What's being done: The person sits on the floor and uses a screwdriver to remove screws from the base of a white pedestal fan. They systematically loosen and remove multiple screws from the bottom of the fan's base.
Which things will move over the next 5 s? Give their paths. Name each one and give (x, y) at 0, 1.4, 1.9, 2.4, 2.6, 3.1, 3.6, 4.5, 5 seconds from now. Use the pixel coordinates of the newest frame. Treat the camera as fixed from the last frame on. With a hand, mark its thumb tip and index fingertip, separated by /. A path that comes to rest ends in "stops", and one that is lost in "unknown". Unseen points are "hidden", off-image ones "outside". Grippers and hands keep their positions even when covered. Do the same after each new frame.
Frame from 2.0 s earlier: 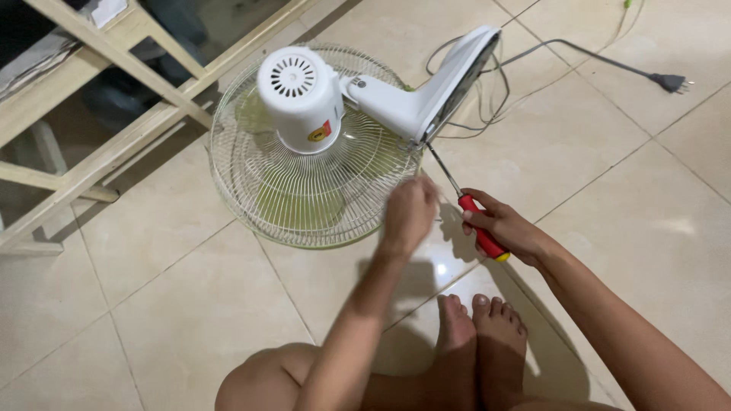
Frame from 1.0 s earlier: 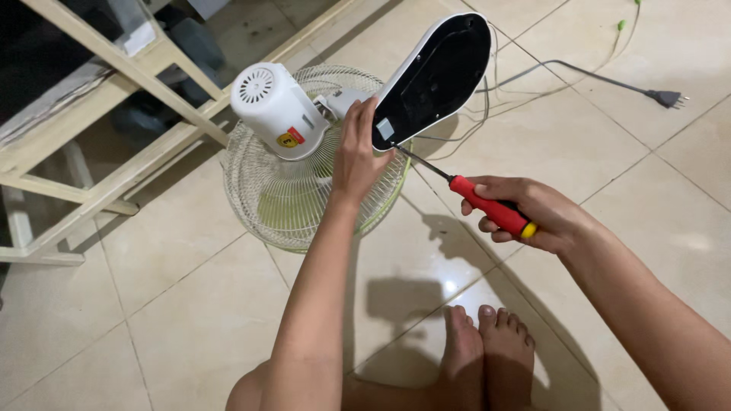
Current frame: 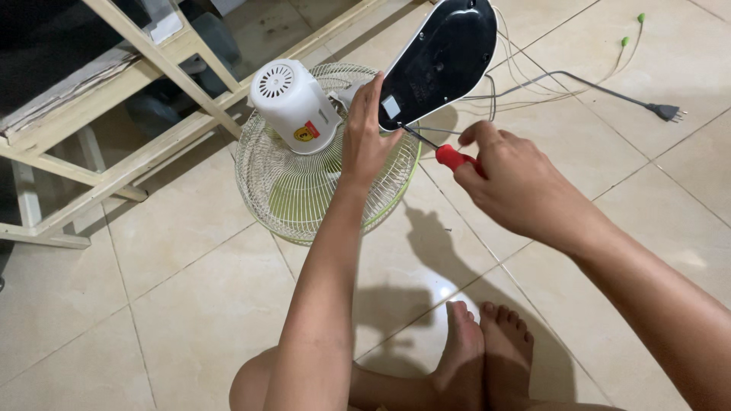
red-handled screwdriver: (452, 159) (455, 139) (451, 135) (449, 146) (455, 151) (460, 145) (457, 145) (414, 178) (417, 179)
small metal screw: (401, 124) (400, 127) (401, 128) (400, 129) (400, 130) (400, 131) (400, 134) (402, 142) (400, 141)
left hand: (401, 132)/(379, 72) (402, 132)/(379, 74) (402, 133)/(381, 75) (403, 134)/(380, 78) (403, 134)/(378, 79) (405, 136)/(382, 80) (404, 140)/(384, 83) (405, 150)/(387, 93) (405, 151)/(387, 93)
right hand: (458, 161)/(469, 136) (471, 146)/(489, 113) (445, 151)/(461, 96) (463, 171)/(462, 135) (477, 168)/(487, 134) (486, 175)/(477, 154) (441, 154)/(456, 120) (407, 146)/(414, 147) (403, 142)/(415, 148)

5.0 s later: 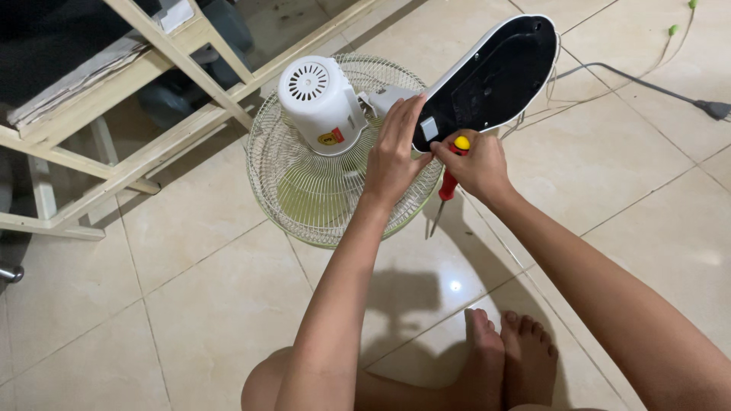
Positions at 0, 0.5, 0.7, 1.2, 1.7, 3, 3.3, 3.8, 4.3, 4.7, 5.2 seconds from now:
red-handled screwdriver: (448, 186) (466, 211) (485, 238) (484, 250) (483, 187) (558, 217) (538, 187) (536, 165) (538, 158) (545, 152) (544, 145)
small metal screw: (432, 146) (451, 187) (457, 200) (469, 226) (482, 235) stops
small metal screw: (477, 57) (477, 57) (477, 57) (477, 57) (477, 57) (477, 57) (477, 57) (477, 57) (478, 100) (479, 108) hidden
left hand: (436, 156)/(421, 95) (433, 156)/(419, 98) (433, 158)/(420, 101) (433, 161)/(424, 105) (417, 167)/(406, 112) (439, 158)/(439, 80) (435, 157)/(436, 78) (438, 155)/(439, 80) (435, 155)/(438, 82) (435, 158)/(439, 84) (418, 153)/(430, 87)
right hand: (433, 146)/(446, 153) (456, 178)/(465, 182) (470, 212)/(481, 215) (472, 223)/(484, 227) (498, 140)/(504, 144) (568, 238)/(608, 225) (537, 225)/(577, 213) (533, 201)/(569, 187) (532, 192)/(569, 175) (546, 181)/(586, 164) (566, 187)/(595, 175)

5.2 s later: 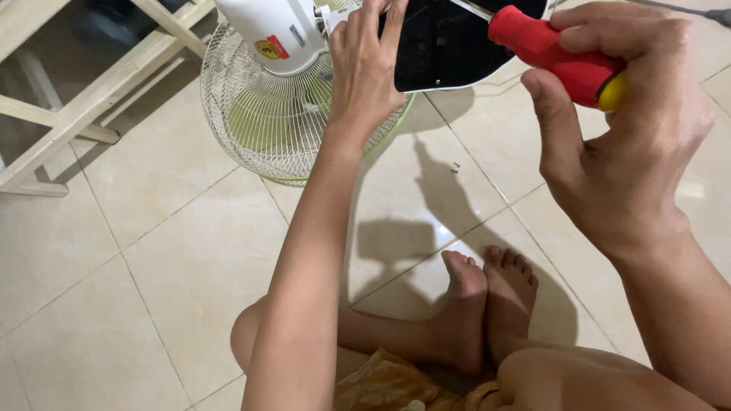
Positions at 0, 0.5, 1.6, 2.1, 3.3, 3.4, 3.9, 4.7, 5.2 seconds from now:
red-handled screwdriver: (523, 37) (518, 42) (516, 43) (499, 37) (507, 43) (508, 40) (512, 39) (509, 49) (511, 48)
small metal screw: hidden hidden hidden outside outside outside outside outside (436, 1)
left hand: (396, 81)/outside (412, 74)/outside (400, 73)/outside (406, 70)/outside (398, 80)/outside (397, 79)/outside (401, 92)/outside (399, 84)/outside (397, 85)/outside
right hand: (549, 94)/(582, 70) (526, 98)/(559, 72) (532, 90)/(556, 64) (535, 110)/(515, 83) (556, 93)/(545, 64) (560, 92)/(545, 67) (540, 101)/(557, 46) (528, 107)/(557, 53) (515, 104)/(527, 65)

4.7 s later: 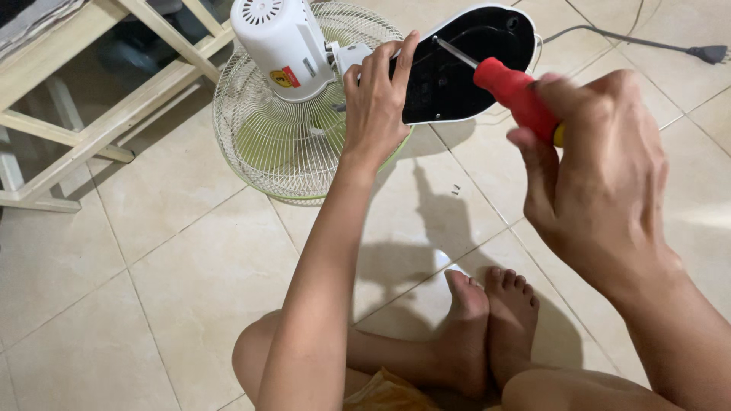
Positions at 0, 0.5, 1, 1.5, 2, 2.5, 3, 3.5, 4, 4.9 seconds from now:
red-handled screwdriver: (501, 81) (502, 81) (511, 83) (502, 92) (505, 99) (503, 79) (497, 75) (496, 78) (508, 74) (513, 73)
small metal screw: (435, 39) (437, 40) (434, 39) (433, 39) (430, 45) (427, 27) (430, 32) stops
right hand: (520, 131)/(542, 85) (508, 128)/(517, 96) (576, 146)/(548, 110) (515, 140)/(554, 101) (512, 143)/(544, 113) (541, 144)/(522, 132) (523, 129)/(545, 80) (492, 124)/(542, 60) (556, 139)/(534, 123) (541, 134)/(526, 102)

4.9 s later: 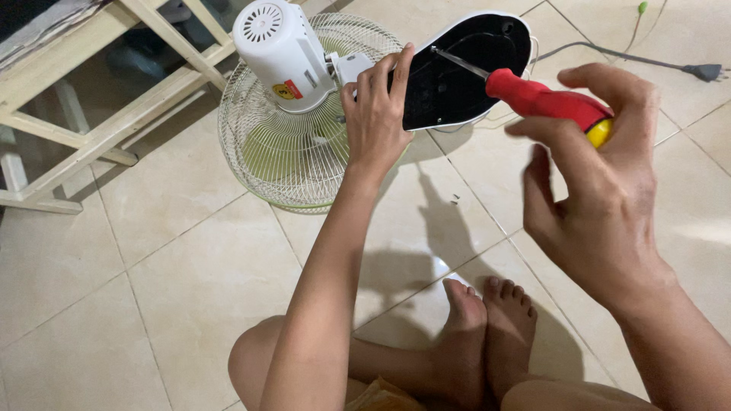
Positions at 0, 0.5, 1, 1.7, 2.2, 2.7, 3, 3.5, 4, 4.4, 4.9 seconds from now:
red-handled screwdriver: (513, 90) (508, 97) (502, 100) stops
left hand: (403, 111)/(407, 44) (408, 115)/(404, 44) (415, 115)/(404, 44) (405, 117)/(406, 43) (408, 118)/(405, 44) (403, 120)/(408, 46) (414, 116)/(408, 49) (402, 118)/(410, 50) (405, 116)/(412, 52) (404, 117)/(411, 51) (397, 114)/(427, 51)
right hand: (540, 148)/(526, 118) (530, 136)/(573, 86) (504, 158)/(543, 113) (537, 152)/(532, 110) (528, 155)/(520, 139) (519, 150)/(545, 116) (544, 142)/(552, 123) (525, 130)/(561, 110) (545, 154)/(541, 158) (518, 134)/(552, 107) (535, 161)/(543, 132)

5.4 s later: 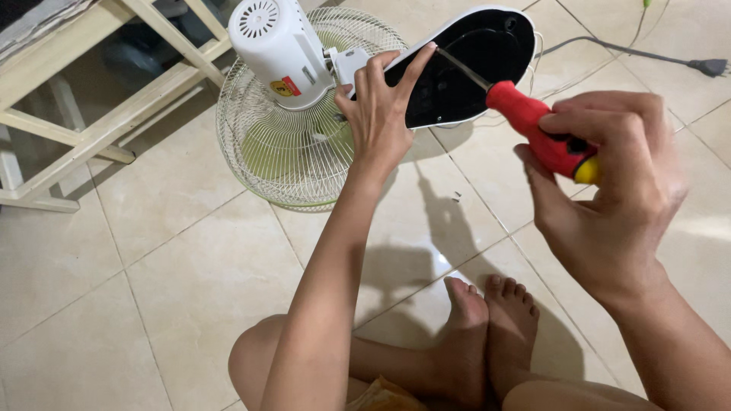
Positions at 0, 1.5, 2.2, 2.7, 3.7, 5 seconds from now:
white fan with green blades: (333, 80) (334, 81) (334, 81) (335, 81) (334, 79) (351, 99)
red-handled screwdriver: (513, 105) (519, 106) (524, 102) (526, 107) (535, 163) (505, 180)
small metal screw: (436, 47) (435, 50) (435, 51) (437, 52) (441, 149) (446, 192)
left hand: (393, 111)/(428, 47) (386, 110)/(415, 47) (387, 109)/(416, 47) (390, 111)/(416, 49) (384, 113)/(414, 49) (407, 155)/(440, 127)
right hand: (533, 145)/(559, 130) (541, 139)/(580, 121) (561, 152)/(548, 152) (558, 144)/(563, 134) (582, 191)/(574, 187) (520, 174)/(521, 172)

